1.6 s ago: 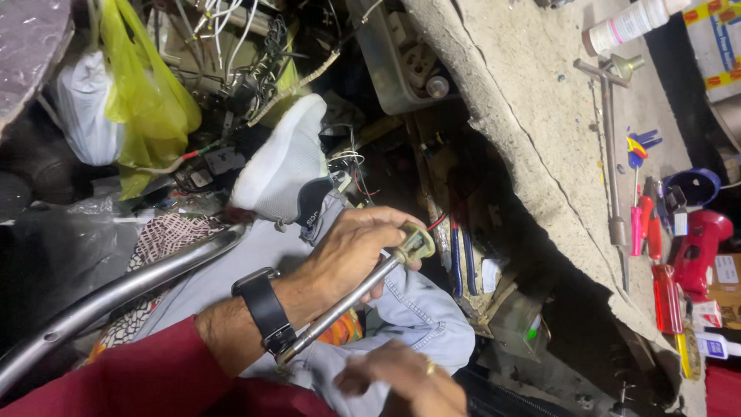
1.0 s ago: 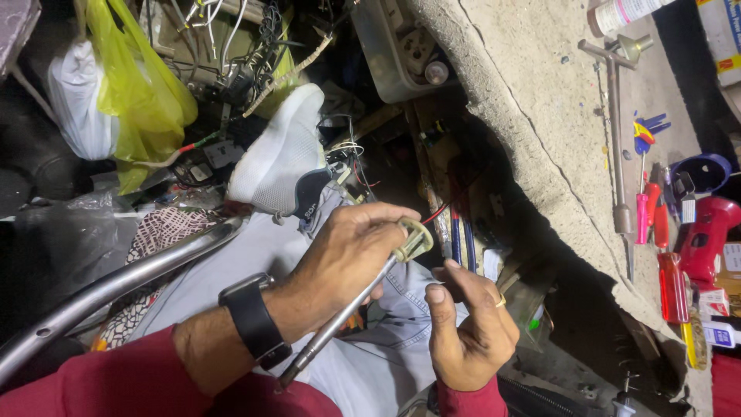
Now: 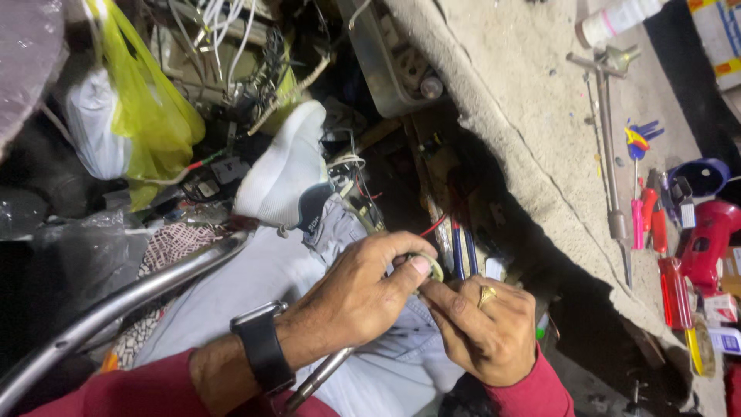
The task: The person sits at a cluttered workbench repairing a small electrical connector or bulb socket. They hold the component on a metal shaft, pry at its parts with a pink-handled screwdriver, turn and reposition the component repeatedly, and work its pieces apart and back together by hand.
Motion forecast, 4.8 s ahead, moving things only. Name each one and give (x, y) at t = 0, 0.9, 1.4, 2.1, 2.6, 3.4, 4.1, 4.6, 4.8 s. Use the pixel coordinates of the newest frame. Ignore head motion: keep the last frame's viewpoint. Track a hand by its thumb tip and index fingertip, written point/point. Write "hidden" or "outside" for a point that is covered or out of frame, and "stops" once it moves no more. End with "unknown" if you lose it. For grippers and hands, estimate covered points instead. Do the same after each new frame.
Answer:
metal shaft with pale plastic socket head: (357, 336) (359, 301) (361, 280) (368, 280) (408, 293) (403, 280) (394, 279) (378, 298) (378, 303)
left hand: (424, 261)/(429, 253) (423, 204)/(423, 211) (437, 205)/(445, 223) (430, 215)/(436, 225) (439, 248)/(437, 199) (436, 242)/(424, 168) (429, 238)/(415, 174) (429, 252)/(437, 227) (437, 266)/(438, 229)
right hand: (434, 301)/(433, 285) (438, 238)/(434, 224) (466, 263)/(480, 243) (458, 256)/(481, 232) (457, 247)/(460, 223) (409, 351)/(372, 333) (413, 361)/(385, 313) (436, 286)/(452, 245) (440, 277)/(449, 236)

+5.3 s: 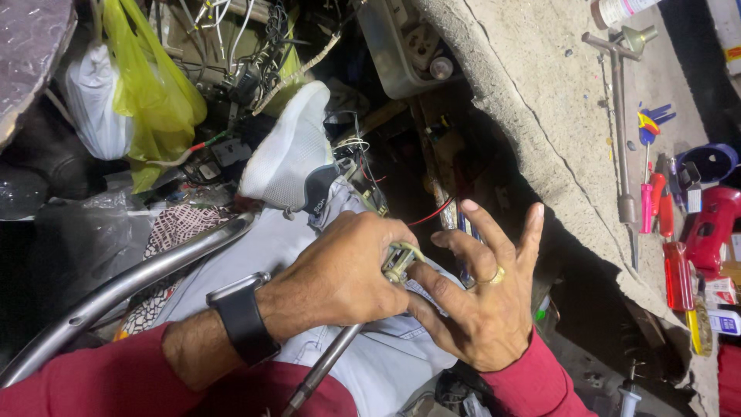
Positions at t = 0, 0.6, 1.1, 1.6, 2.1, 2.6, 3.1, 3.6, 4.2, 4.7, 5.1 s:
metal shaft with pale plastic socket head: (351, 330) (354, 325) (382, 314) (367, 316) (367, 321) (365, 329) (342, 293) (385, 292) (402, 299) (402, 292) (401, 301)
pink-handled screwdriver: (646, 196) (646, 196) (646, 196) (646, 196) (646, 196) (646, 196) (646, 196) (664, 183) (611, 306) (558, 247) (558, 253)
left hand: (412, 301)/(411, 250) (413, 296)/(422, 265) (425, 286)/(433, 226) (408, 279)/(412, 225) (410, 288)/(422, 239) (404, 294)/(413, 257) (400, 249)/(392, 225) (433, 254)/(442, 240) (477, 254)/(485, 221) (474, 246)/(477, 229) (477, 251)/(479, 230)
right hand: (410, 302)/(415, 272) (425, 319)/(493, 271) (429, 306)/(507, 256) (425, 304)/(492, 266) (414, 306)/(462, 269) (410, 334)/(458, 273) (675, 232)/(677, 231) (666, 198)/(670, 203) (645, 315)/(608, 299) (518, 252)/(549, 247) (506, 245)/(545, 245)

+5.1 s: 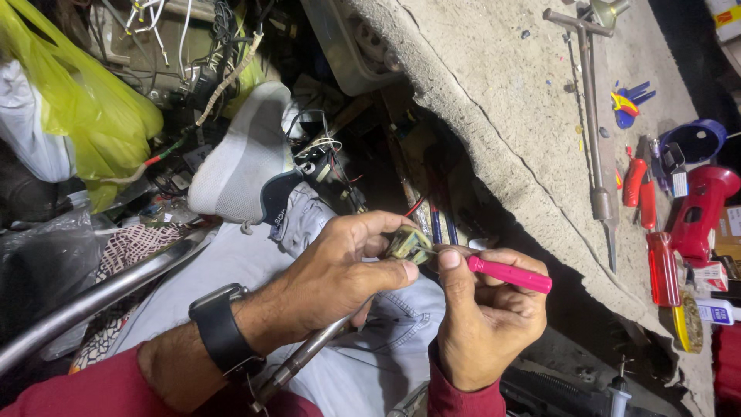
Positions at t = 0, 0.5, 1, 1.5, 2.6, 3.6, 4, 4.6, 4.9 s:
metal shaft with pale plastic socket head: (339, 323) (341, 325) (340, 320) (344, 322) (396, 328) (387, 338) (389, 342) (377, 338) (367, 337)
pink-handled screwdriver: (489, 268) (489, 272) (487, 272) (500, 287) (476, 284) (467, 291) (482, 301) (510, 317) (513, 288)
left hand: (412, 268)/(422, 241) (412, 271)/(423, 246) (410, 270)/(422, 246) (411, 274)/(421, 248) (427, 289)/(442, 236) (421, 286)/(431, 237) (431, 291)/(433, 241) (433, 281)/(430, 237) (432, 285)/(430, 244)
right hand: (449, 255)/(487, 254) (448, 256)/(484, 259) (449, 255)/(488, 261) (462, 264)/(499, 275) (469, 275)/(453, 248) (454, 272)/(434, 247) (467, 281)/(446, 259) (502, 295)/(493, 290) (482, 280)/(513, 278)

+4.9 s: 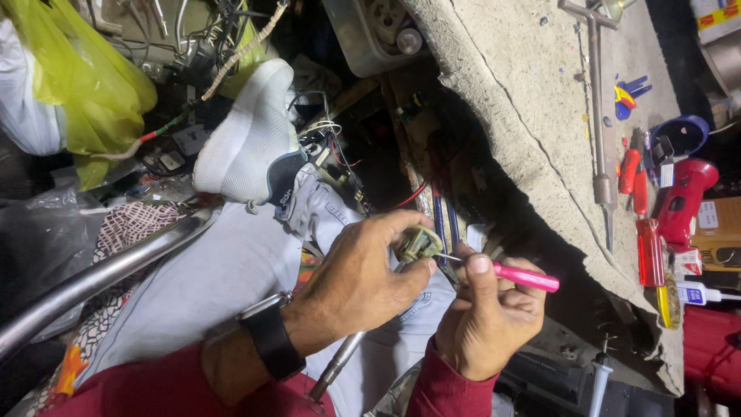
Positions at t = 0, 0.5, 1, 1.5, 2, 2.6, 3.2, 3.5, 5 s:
metal shaft with pale plastic socket head: (368, 316) (370, 322) (369, 323) (364, 316) (363, 313) (395, 319) (392, 315) (437, 266) (361, 325)
pink-handled screwdriver: (505, 271) (496, 276) (492, 284) (488, 279) (485, 276) (479, 275) (468, 274) hidden (481, 301)
left hand: (431, 267)/(428, 229) (437, 273)/(436, 250) (434, 276)/(433, 248) (428, 274)/(431, 246) (428, 270)/(431, 239) (438, 267)/(436, 228) (442, 273)/(439, 223) (439, 284)/(445, 241) (421, 279)/(414, 239)
right hand: (476, 264)/(504, 262) (462, 258)/(501, 265) (459, 255)/(497, 271) (454, 253)/(488, 267) (452, 254)/(486, 265) (465, 259)/(461, 249) (470, 261)/(447, 230) (476, 269)/(452, 250) (473, 284)/(500, 280)

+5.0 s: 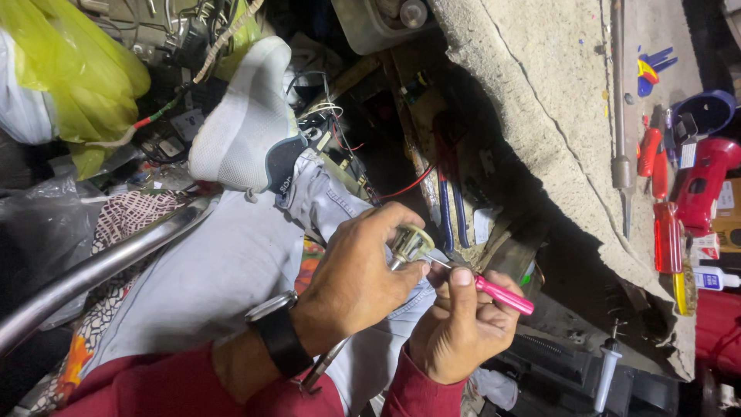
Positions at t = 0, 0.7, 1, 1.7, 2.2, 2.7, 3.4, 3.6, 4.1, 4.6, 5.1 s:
metal shaft with pale plastic socket head: (365, 313) (349, 309) (357, 304) (356, 302) (356, 298) (358, 298) (355, 303) (356, 304) (352, 302) (358, 300) (387, 304)
pink-handled screwdriver: (486, 287) (490, 262) (497, 269) (495, 270) (490, 266) (489, 265) (487, 271) (487, 272) (480, 266) (490, 270) (493, 270)
left hand: (425, 266)/(418, 225) (429, 269)/(421, 225) (436, 268)/(430, 227) (436, 268)/(430, 227) (433, 264)/(428, 226) (434, 263)/(431, 222) (435, 268)/(432, 229) (434, 269)/(430, 230) (430, 267)/(424, 228) (422, 250)/(426, 223) (439, 265)/(441, 211)
right hand: (478, 270)/(506, 266) (456, 246)/(497, 248) (466, 251)/(505, 260) (464, 246)/(501, 259) (456, 243)/(492, 256) (457, 243)/(492, 257) (459, 247)/(495, 261) (455, 247)/(491, 261) (449, 247)/(483, 258) (464, 252)/(499, 259) (480, 261)/(483, 256)

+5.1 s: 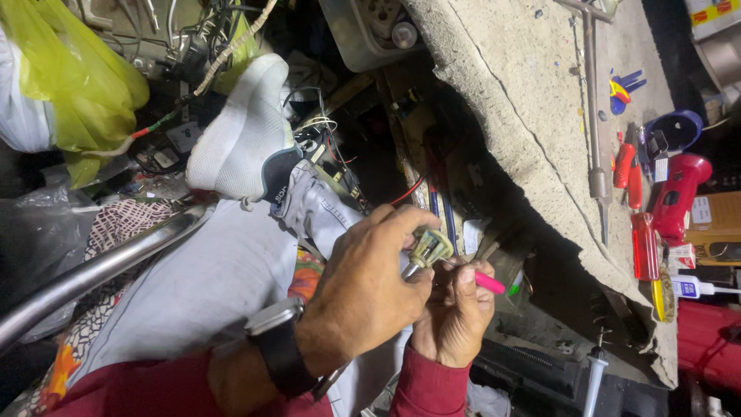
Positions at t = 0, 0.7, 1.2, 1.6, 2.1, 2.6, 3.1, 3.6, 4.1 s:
metal shaft with pale plastic socket head: (380, 310) (384, 321) (383, 324) (385, 322) (385, 320) (383, 320) (382, 322) (368, 316) (360, 322)
pink-handled screwdriver: (482, 279) (453, 276) (452, 275) (451, 275) (453, 273) (447, 279) (451, 281) (458, 300) (479, 291)
left hand: (429, 273)/(431, 221) (422, 274)/(422, 228) (422, 269)/(419, 225) (435, 263)/(418, 224) (431, 265)/(417, 220) (434, 265)/(415, 222) (427, 267)/(414, 227) (408, 260)/(409, 225) (414, 272)/(414, 229)
right hand: (469, 270)/(472, 266) (446, 266)/(426, 242) (445, 265)/(425, 243) (447, 266)/(426, 241) (446, 262)/(430, 245) (445, 267)/(424, 245) (443, 272)/(433, 252) (465, 280)/(449, 276) (456, 275)/(481, 281)

